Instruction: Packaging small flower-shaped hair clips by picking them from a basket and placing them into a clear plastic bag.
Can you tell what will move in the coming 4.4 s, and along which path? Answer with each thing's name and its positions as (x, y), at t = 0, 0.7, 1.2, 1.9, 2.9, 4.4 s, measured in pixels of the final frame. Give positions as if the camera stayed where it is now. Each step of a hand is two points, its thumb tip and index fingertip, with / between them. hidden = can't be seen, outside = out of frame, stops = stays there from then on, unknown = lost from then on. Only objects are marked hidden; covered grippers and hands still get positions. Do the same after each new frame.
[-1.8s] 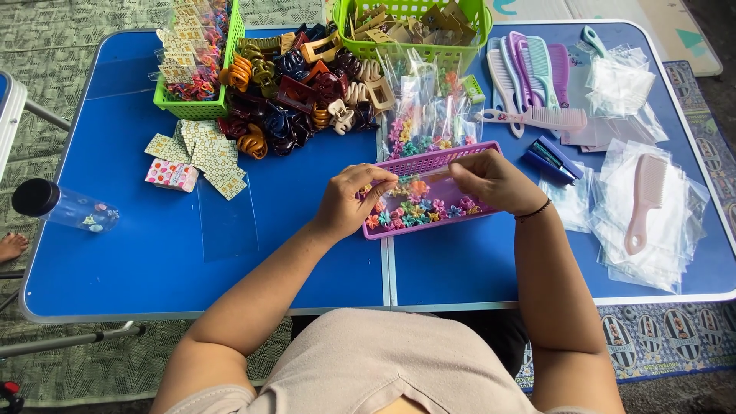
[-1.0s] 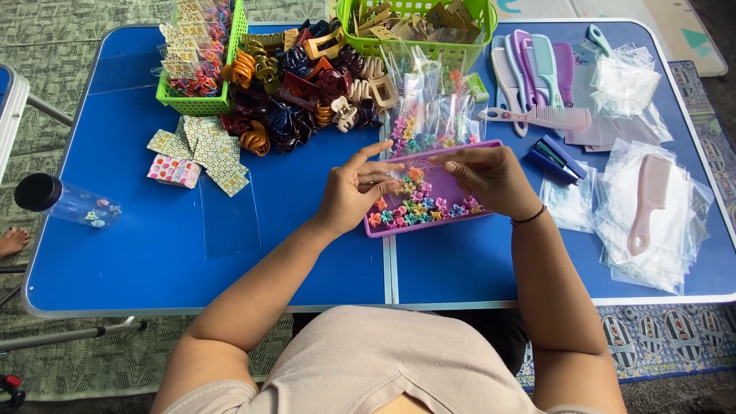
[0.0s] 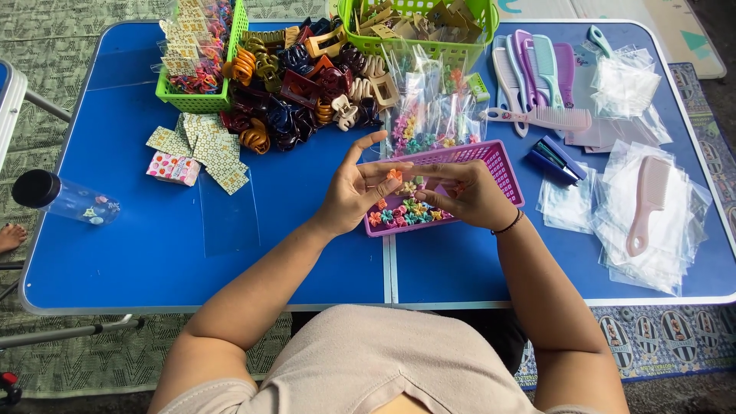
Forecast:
clear plastic bag: (405, 173) (413, 163) (410, 160) (411, 157) (410, 164) (410, 155)
orange flower clip: (394, 175) (384, 167) (387, 168) (388, 166) (391, 175) (379, 166)
orange flower clip: hidden hidden (473, 162) (476, 132) (419, 171) (397, 163)
left hand: (396, 183)/(383, 133) (386, 167)/(371, 127) (386, 169)/(374, 129) (391, 176)/(378, 130) (396, 179)/(393, 138) (386, 169)/(382, 136)
right hand: (415, 194)/(405, 165) (474, 168)/(469, 144) (456, 171)/(459, 154) (466, 140)/(476, 119) (460, 158)/(432, 164) (449, 180)/(440, 170)

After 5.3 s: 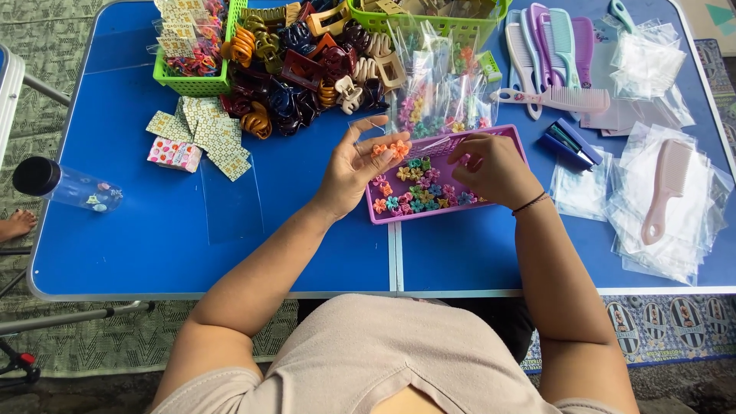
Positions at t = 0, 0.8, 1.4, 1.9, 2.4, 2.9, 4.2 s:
bunch of pink flower clips: (466, 160) (460, 166) (447, 167) (477, 144) (469, 161) (465, 169) (459, 177)
right hand: (458, 170)/(450, 163) (441, 175)/(437, 169) (430, 179)/(427, 172) (454, 140)/(459, 135) (455, 165)/(454, 159) (453, 180)/(446, 173) (449, 189)/(436, 179)

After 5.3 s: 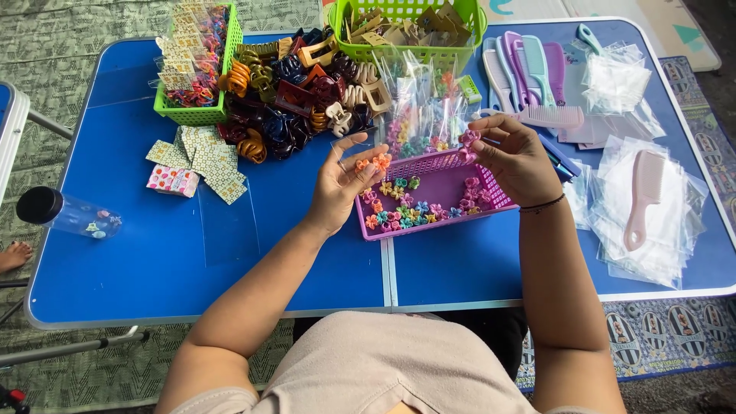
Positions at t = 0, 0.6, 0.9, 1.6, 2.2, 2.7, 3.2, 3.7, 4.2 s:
bunch of pink flower clips: (469, 144) (473, 140) (479, 135) (479, 139) (456, 174) hidden hidden hidden hidden
right hand: (474, 145)/(473, 127) (473, 146)/(480, 127) (480, 138)/(492, 121) (488, 143)/(490, 125) (457, 178)/(448, 164) (472, 191)/(455, 178) (463, 186)/(452, 169) (459, 200)/(449, 195) (476, 145)/(475, 122)

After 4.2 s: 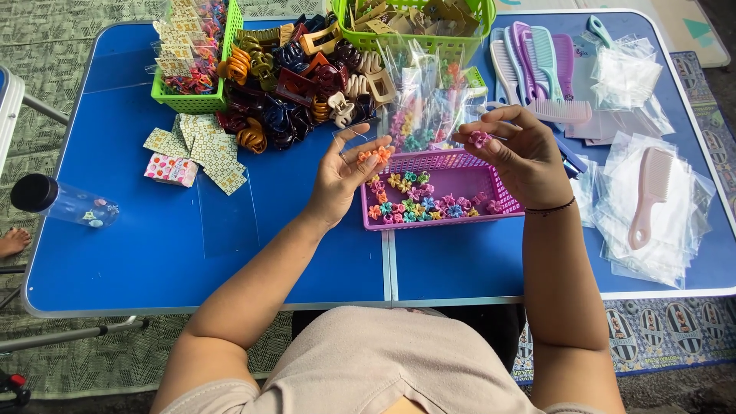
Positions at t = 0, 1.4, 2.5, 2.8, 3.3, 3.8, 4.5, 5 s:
clear plastic bag: (394, 145) (406, 166) (402, 166) (402, 168) (397, 159) (398, 159) (381, 142) (387, 147)
orange flower clip: (366, 156) (382, 174) (380, 175) (382, 178) (380, 171) (380, 171) (375, 168) (372, 165)
orange flower clip: (384, 153) (401, 178) (401, 180) (401, 183) (398, 171) (398, 171) (383, 153) (385, 161)
pink flower clip: (478, 139) (420, 154) (387, 161) (384, 164) (377, 157) (377, 156) (361, 145) (367, 148)
pink flower clip: hidden hidden hidden hidden hidden (454, 177) (457, 152) (464, 147)
left hand: (374, 157)/(367, 126) (391, 177)/(391, 144) (389, 176)/(394, 150) (390, 177)/(398, 160) (386, 169)/(390, 147) (387, 170)/(391, 147) (374, 157)/(372, 130) (368, 153)/(380, 133)
right hand: (484, 139)/(484, 115) (448, 150)/(421, 157) (439, 186)/(411, 168) (429, 203)/(398, 169) (470, 202)/(469, 185) (438, 189)/(439, 174) (458, 157)/(464, 130) (465, 157)/(475, 136)

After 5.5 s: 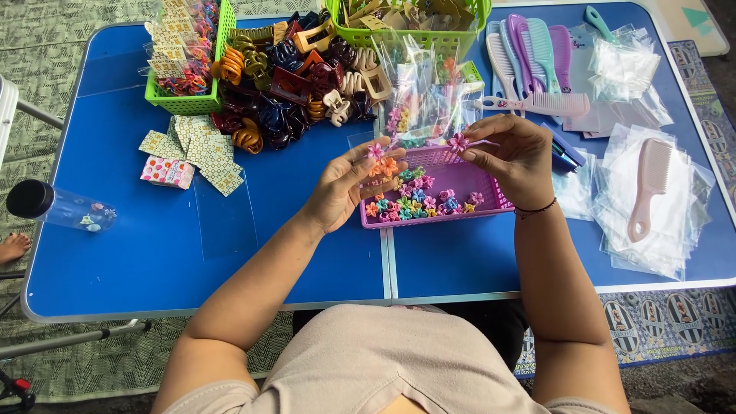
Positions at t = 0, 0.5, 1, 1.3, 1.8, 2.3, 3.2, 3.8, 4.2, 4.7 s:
clear plastic bag: (396, 154) (404, 161) (398, 161) (400, 163) (397, 162) (396, 158) (411, 111) stops
pink flower clip: (457, 144) (442, 149) (412, 162) (401, 158) (392, 156) (389, 154) hidden hidden hidden hidden
left hand: (372, 159)/(388, 139) (384, 173)/(399, 148) (378, 168)/(392, 144) (385, 173)/(396, 146) (382, 173)/(392, 144) (386, 173)/(394, 139) (383, 168)/(380, 139) (376, 162)/(370, 137) stops
right hand: (463, 153)/(473, 135) (448, 160)/(453, 149) (467, 143)/(436, 158) (456, 160)/(411, 160) (426, 173)/(404, 154) (421, 154)/(417, 146) (411, 116)/(404, 113) (523, 106)/(526, 83) (546, 195)/(557, 184) (540, 198)/(556, 182)

